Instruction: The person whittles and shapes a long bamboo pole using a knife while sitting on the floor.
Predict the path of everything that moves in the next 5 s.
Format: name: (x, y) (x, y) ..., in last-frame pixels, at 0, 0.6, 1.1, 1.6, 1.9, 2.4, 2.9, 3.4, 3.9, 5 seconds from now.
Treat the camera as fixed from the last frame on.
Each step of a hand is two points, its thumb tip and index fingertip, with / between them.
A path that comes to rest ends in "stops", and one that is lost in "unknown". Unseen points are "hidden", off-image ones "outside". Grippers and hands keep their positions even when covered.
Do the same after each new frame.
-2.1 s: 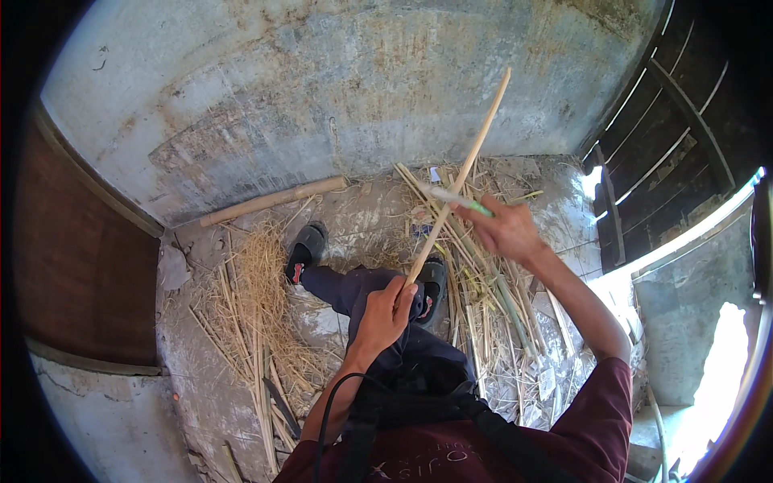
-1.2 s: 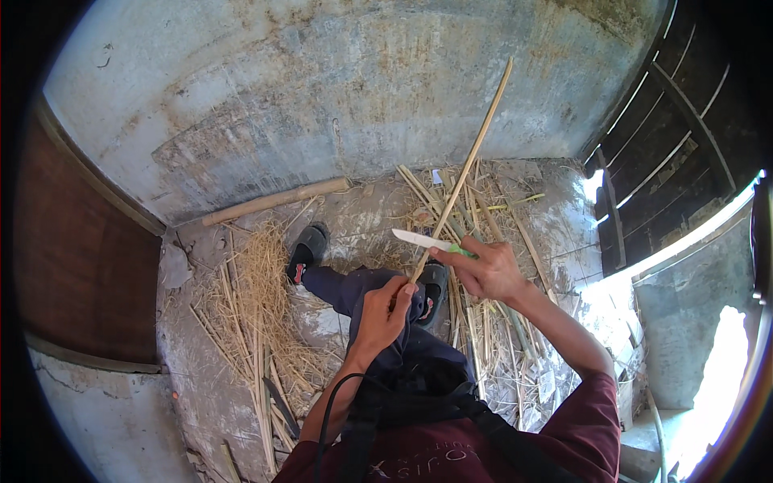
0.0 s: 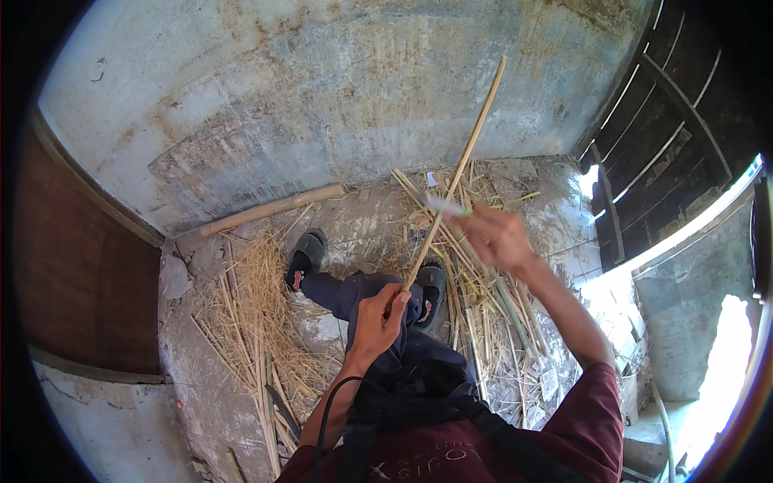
long pale bamboo strip: (446, 205) (447, 205) (444, 204) (441, 203) (437, 200) (434, 212) (423, 216) (266, 306) (302, 367) (283, 396)
green-handled knife: (460, 210) (447, 227) (442, 234) (425, 265) (426, 251) (475, 185) (513, 236) (528, 307) (513, 314) (514, 312)
left hand: (406, 294)/(404, 295) (403, 292)/(406, 298) (400, 291)/(404, 301) (395, 287)/(404, 303) (393, 284)/(402, 300) (394, 288)/(400, 303) (385, 284)/(394, 299) (271, 319)/(272, 323) (311, 387)/(310, 392) (296, 397)/(301, 399)
right hand: (473, 226)/(452, 216) (464, 246)/(439, 235) (461, 253)/(438, 240) (442, 280)/(417, 269) (443, 267)/(417, 257) (482, 209)/(470, 194) (510, 248)/(513, 232) (510, 311)/(514, 301) stops

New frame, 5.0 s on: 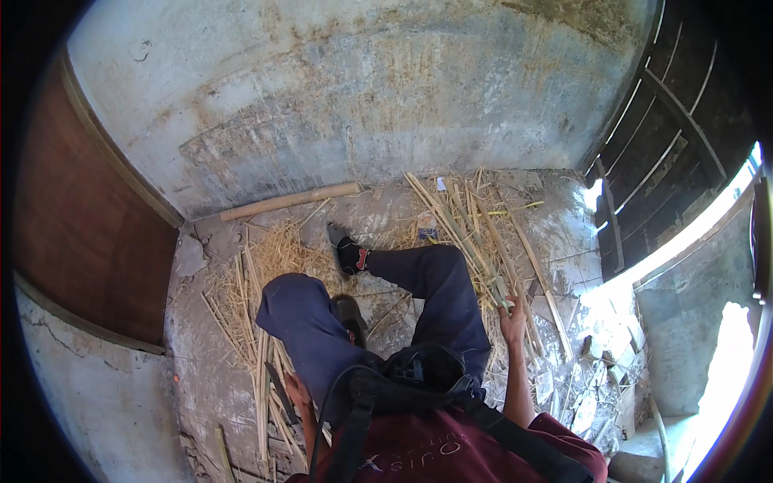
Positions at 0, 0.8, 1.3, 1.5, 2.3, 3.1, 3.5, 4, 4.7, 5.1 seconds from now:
long pale bamboo strip: (280, 368) (242, 307) (253, 263) (263, 252) (359, 169) (373, 171) (373, 187) (364, 189) (368, 192) (376, 194)
green-handled knife: (508, 303) (527, 295) (545, 264) (535, 252) (401, 142) (409, 127) (407, 125) (384, 162) (396, 153) (404, 144)
left hand: (293, 369)/(297, 373) (253, 335)/(265, 342) (260, 308)/(276, 316) (269, 295)/(287, 301) (334, 225)/(349, 240) (355, 213)/(360, 221) (370, 189)/(382, 197) (358, 198)/(375, 199) (364, 222)/(372, 195) (370, 217)/(374, 199)
right hand: (505, 306)/(511, 297) (525, 288)/(528, 282) (547, 265)/(547, 259) (540, 258)/(540, 249) (412, 155)/(410, 139) (394, 128)/(394, 131) (402, 136)/(404, 138) (386, 167)/(386, 156) (389, 166)/(393, 150) (390, 159)/(398, 144)

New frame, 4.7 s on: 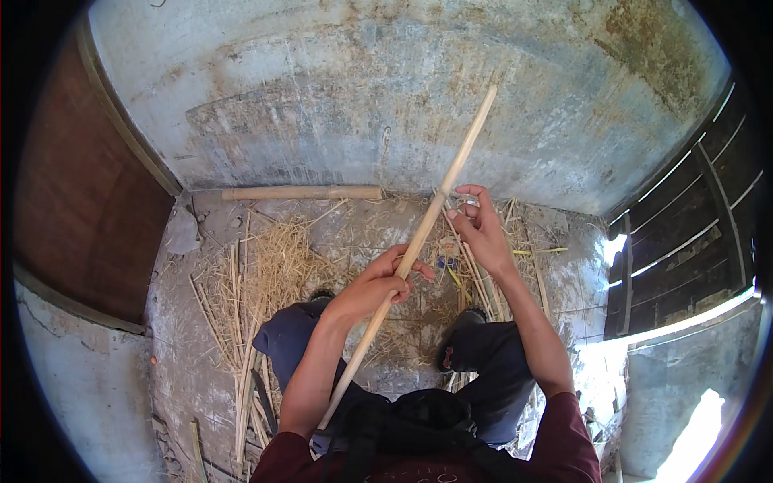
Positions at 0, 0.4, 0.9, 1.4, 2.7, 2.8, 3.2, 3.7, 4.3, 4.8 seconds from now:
long pale bamboo strip: (417, 244) (426, 247) (411, 221) (429, 200) (434, 197) (433, 200) (428, 215) (426, 209) (424, 222) (415, 213)
green-handled knife: (460, 200) (470, 189) (489, 186) (420, 226) (425, 229) (425, 230) (467, 205) (454, 206) (454, 221) (431, 238)
left hand: (409, 286)/(421, 248) (417, 280)/(422, 253) (399, 251)/(402, 264) (406, 252)/(406, 265) (403, 258)/(398, 274) (402, 257)/(397, 275) (404, 260)/(400, 280) (400, 263)/(393, 281) (398, 259)/(395, 287) (393, 248)/(400, 278)
right hand: (448, 216)/(457, 195) (451, 205)/(461, 184) (486, 193)/(492, 176) (427, 240)/(425, 225) (440, 247)/(426, 232) (441, 246)/(427, 232) (470, 215)/(462, 203) (459, 221)/(451, 208) (457, 227)/(455, 202) (433, 246)/(430, 234)

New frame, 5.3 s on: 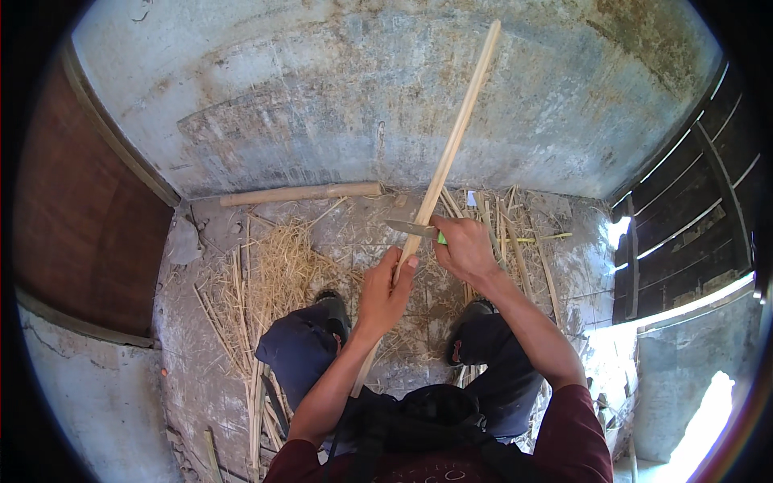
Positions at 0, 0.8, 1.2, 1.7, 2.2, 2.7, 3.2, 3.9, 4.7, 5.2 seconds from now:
long pale bamboo strip: (429, 203) (432, 207) (404, 216) (412, 202) (407, 189) (415, 185) (424, 181) (418, 190) (414, 210) (392, 204)
green-handled knife: (432, 233) (461, 186) (428, 219) (408, 232) (399, 245) (403, 238) (410, 239) (407, 233) (420, 217) (415, 196)
left hand: (411, 258)/(405, 271) (414, 263)/(405, 273) (394, 255)/(395, 262) (392, 249)/(401, 254) (387, 248)/(394, 253) (390, 247)/(391, 262) (392, 247)/(397, 254) (393, 249)/(399, 253) (404, 258)/(408, 249) (392, 240)/(400, 234)
right hand: (438, 237)/(433, 223) (466, 198)/(464, 185) (440, 235)/(436, 212) (425, 253)/(413, 234) (417, 260)/(406, 246) (421, 260)/(408, 248) (427, 260)/(410, 245) (422, 256)/(408, 246) (428, 235)/(418, 224) (423, 211)/(415, 201)

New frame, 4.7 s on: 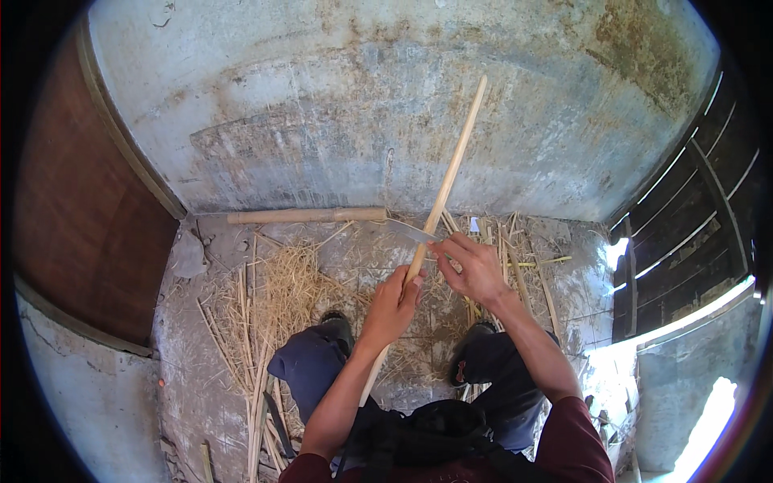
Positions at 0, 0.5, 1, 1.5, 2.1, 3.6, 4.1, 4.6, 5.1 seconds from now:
long pale bamboo strip: (428, 234) (406, 228) (410, 214) (414, 213) (416, 214) stops
green-handled knife: (434, 240) (428, 221) (413, 225) (422, 207) (454, 172) (440, 191) (432, 192) (438, 185) (445, 179)
left hand: (417, 279)/(421, 271) (406, 262)/(413, 257) (410, 240)/(416, 236) (414, 241)/(414, 243) (414, 243)/(415, 246) (418, 249)/(410, 249) stops
right hand: (441, 258)/(432, 247) (436, 235)/(429, 226) (424, 231)/(416, 225) (429, 223)/(421, 216) (451, 184)/(446, 178) (442, 201)/(435, 196) (437, 202)/(429, 199) (439, 187)/(437, 184) (443, 184)/(443, 182)

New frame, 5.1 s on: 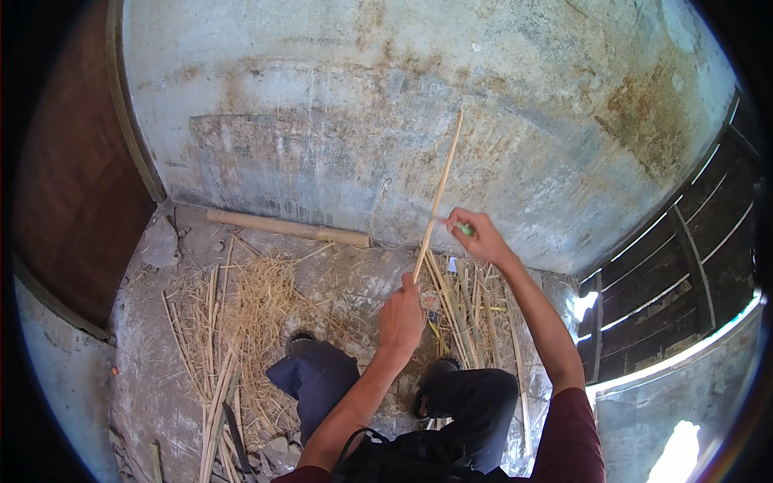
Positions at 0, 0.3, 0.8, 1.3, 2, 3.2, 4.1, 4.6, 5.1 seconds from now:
long pale bamboo strip: (422, 256) (420, 255) (423, 253) (420, 255) (422, 255) (417, 254) (430, 263) (434, 279) (443, 277)
green-handled knife: (452, 223) (446, 223) (448, 210) (440, 222) (456, 181) (456, 171) (463, 243) (452, 254) (459, 258)
left hand: (417, 289)/(409, 286) (415, 291)/(408, 287) (417, 289)/(410, 286) (419, 295)/(411, 287) (418, 293)/(410, 288) (414, 287)/(406, 284) (429, 306)/(419, 292) (438, 315)/(430, 301) (443, 320)/(434, 302)
right hand: (449, 228)/(449, 225) (450, 225)/(449, 223) (443, 216)/(440, 212) (443, 227)/(440, 224) (458, 187)/(458, 184) (454, 178)/(458, 170) (451, 251)/(445, 247) (442, 260)/(439, 253) (447, 262)/(445, 254)

